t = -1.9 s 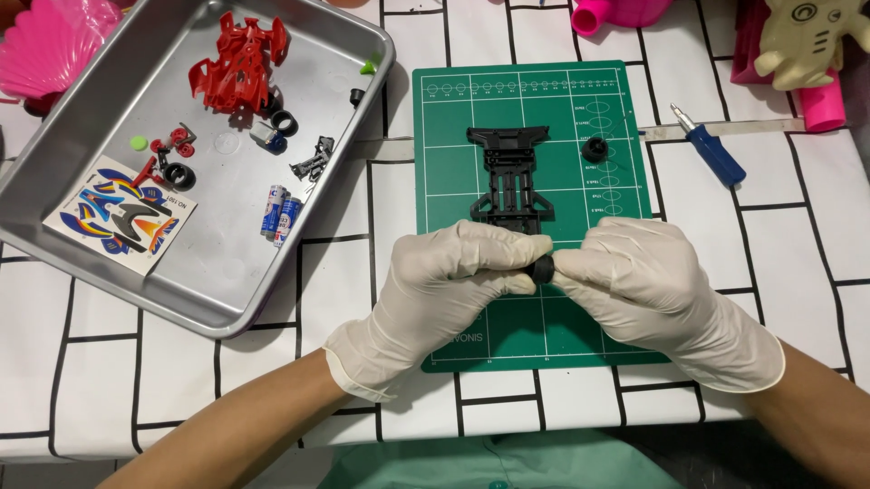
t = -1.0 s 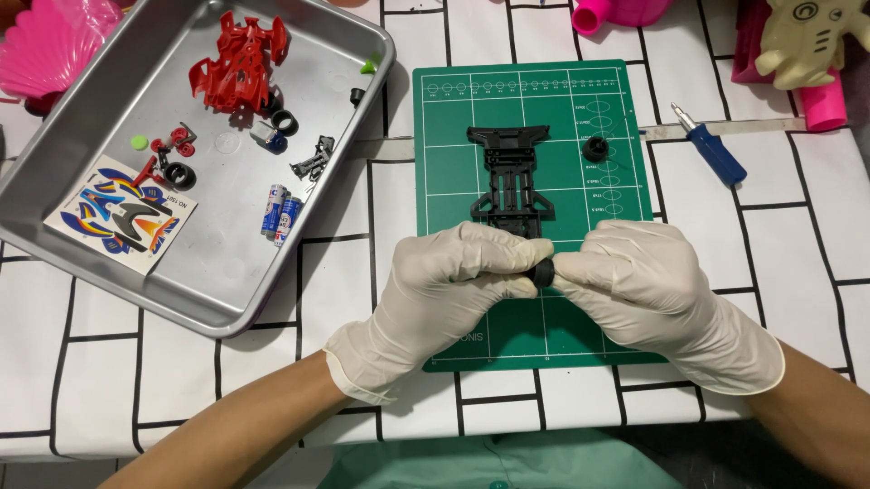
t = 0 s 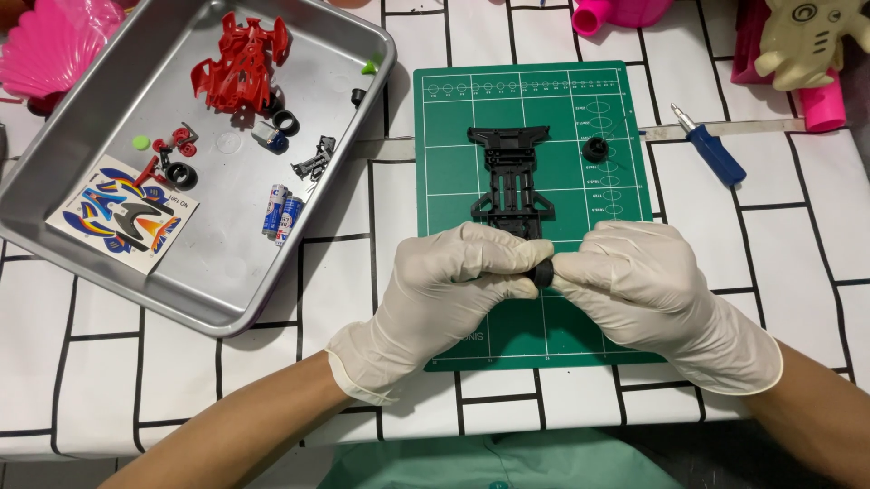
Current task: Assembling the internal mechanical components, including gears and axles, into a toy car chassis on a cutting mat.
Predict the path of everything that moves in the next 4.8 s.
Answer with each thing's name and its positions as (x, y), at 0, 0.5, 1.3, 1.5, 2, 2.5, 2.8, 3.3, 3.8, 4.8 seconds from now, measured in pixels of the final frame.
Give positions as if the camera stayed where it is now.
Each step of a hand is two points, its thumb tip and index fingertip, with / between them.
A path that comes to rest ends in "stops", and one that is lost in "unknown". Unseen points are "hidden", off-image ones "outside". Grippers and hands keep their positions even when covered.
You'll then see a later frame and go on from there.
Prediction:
black wheel with metal axle: (542, 273) (542, 275) (542, 275) (544, 278) (540, 254) (536, 253) (526, 233) (581, 202) (617, 175) (607, 173)
left hand: (533, 301)/(518, 273) (535, 301)/(522, 269) (538, 300)/(529, 268) (540, 303)/(528, 270) (538, 272)/(541, 220) (538, 272)/(537, 233) (521, 245)/(527, 204) (512, 230)/(517, 194) (477, 201)/(491, 200) (440, 195)/(485, 166)
right hand: (552, 272)/(553, 269) (551, 272)/(554, 269) (550, 272)/(554, 269) (554, 271)/(556, 274) (555, 260)/(557, 247) (559, 256)/(557, 244) (564, 247)/(577, 223) (625, 178)/(630, 177) (653, 151)/(643, 159) (643, 155)/(636, 131)

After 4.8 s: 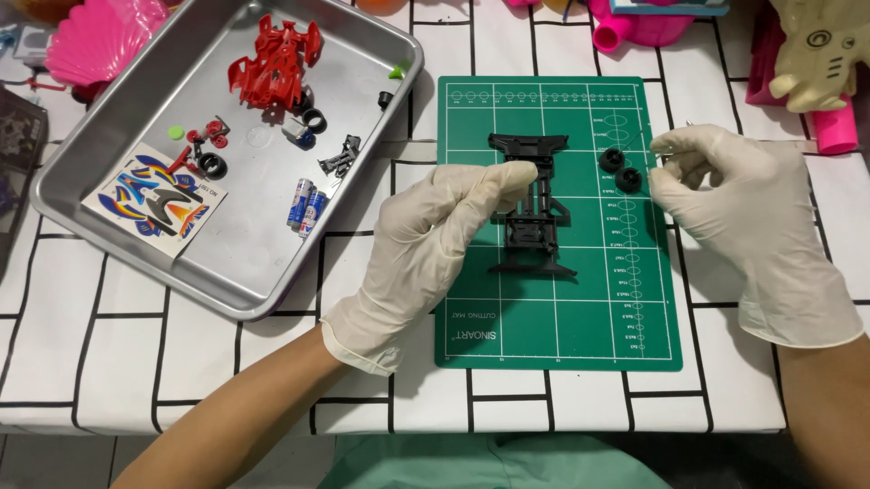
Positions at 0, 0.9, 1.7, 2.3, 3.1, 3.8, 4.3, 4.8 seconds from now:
small metal contact strip: hidden hidden hidden (463, 220) (549, 268) (548, 266) (554, 252) hidden
left hand: (464, 195)/(509, 169) (211, 133)/(212, 117) (202, 123)/(219, 100) (445, 223)/(470, 179) (532, 258)/(555, 217) (548, 255)/(561, 221) (541, 247)/(560, 205) (521, 285)/(524, 193)
right hand: (660, 168)/(654, 144) (631, 205)/(632, 185) (619, 205)/(615, 193) (585, 227)/(575, 227) (555, 257)/(552, 255) (544, 255)/(554, 249) (556, 248)/(566, 237) (549, 223)/(549, 211)

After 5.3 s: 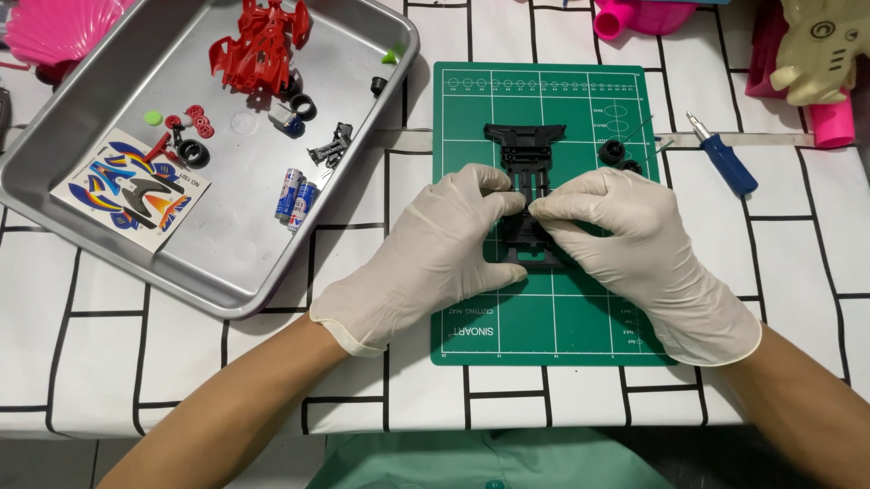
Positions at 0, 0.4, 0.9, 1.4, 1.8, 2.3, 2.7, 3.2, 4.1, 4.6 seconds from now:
right hand: (538, 215)/(534, 211) (541, 207)/(529, 212) (554, 208)/(529, 217) (538, 226)/(534, 221) (554, 215)/(537, 201) (568, 212)/(531, 186) (541, 231)/(525, 182) (543, 230)/(527, 179) (564, 204)/(539, 171) (563, 207)/(536, 177)

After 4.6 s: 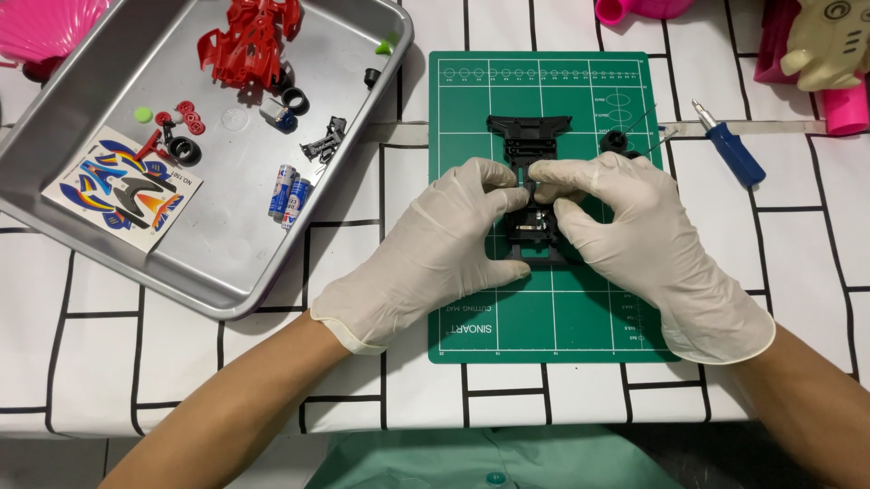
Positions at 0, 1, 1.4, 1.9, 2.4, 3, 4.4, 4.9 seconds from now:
left hand: (522, 269)/(524, 193) (521, 267)/(522, 203) (522, 270)/(526, 195) (522, 270)/(527, 198) (523, 276)/(525, 186) (431, 120)/(434, 112) (147, 130)/(153, 108) (149, 140)/(177, 120)
right hand: (563, 200)/(534, 169) (557, 230)/(516, 199) (568, 227)/(532, 198) (564, 233)/(530, 211) (606, 198)/(570, 174) (597, 187)/(576, 161) (595, 192)/(576, 167) (594, 193)/(574, 170)

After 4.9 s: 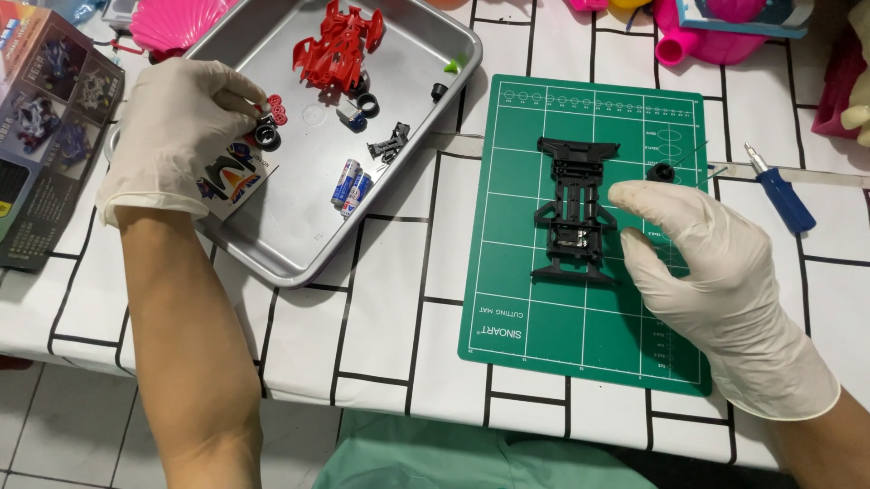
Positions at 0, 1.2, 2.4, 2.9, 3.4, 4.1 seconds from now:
small metal contact strip: hidden (362, 124) (564, 270) (584, 246) (561, 247) (554, 247)
small curved black plastic piece: hidden (374, 107) (297, 138) stops
left hand: (240, 125)/(266, 111) (366, 126)/(380, 89) (561, 259)/(607, 208) (580, 251)/(604, 200) (546, 248)/(582, 182) (565, 259)/(592, 191)
right hand: (638, 218)/(622, 193) (629, 221)/(612, 200) (567, 251)/(565, 233) (591, 227)/(611, 211) (577, 238)/(576, 225) (583, 244)/(564, 241)

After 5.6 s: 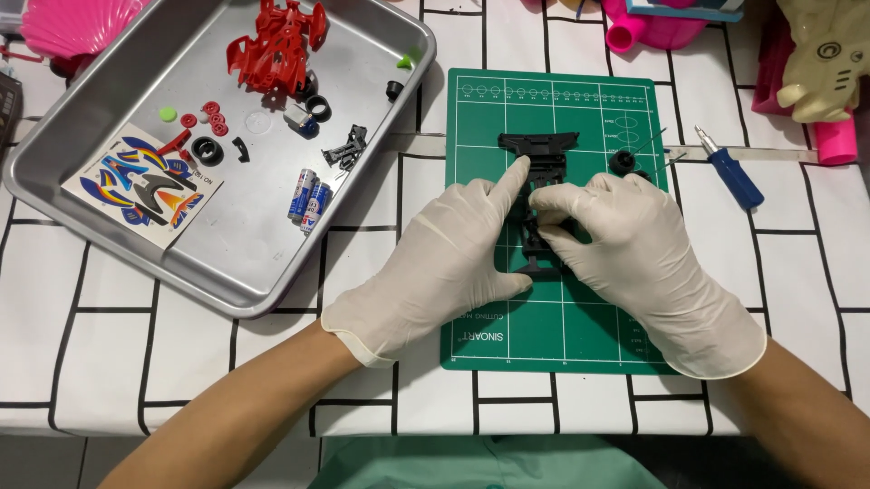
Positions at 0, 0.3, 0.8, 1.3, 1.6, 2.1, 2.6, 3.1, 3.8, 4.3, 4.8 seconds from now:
right hand: (547, 226)/(538, 203) (553, 210)/(536, 197) (554, 205)/(528, 192) (541, 227)/(525, 179) (544, 224)/(523, 174) (548, 225)/(522, 169) (549, 233)/(522, 163) (550, 231)/(526, 164) (553, 227)/(522, 164) (553, 214)/(529, 164) (552, 214)/(531, 164)

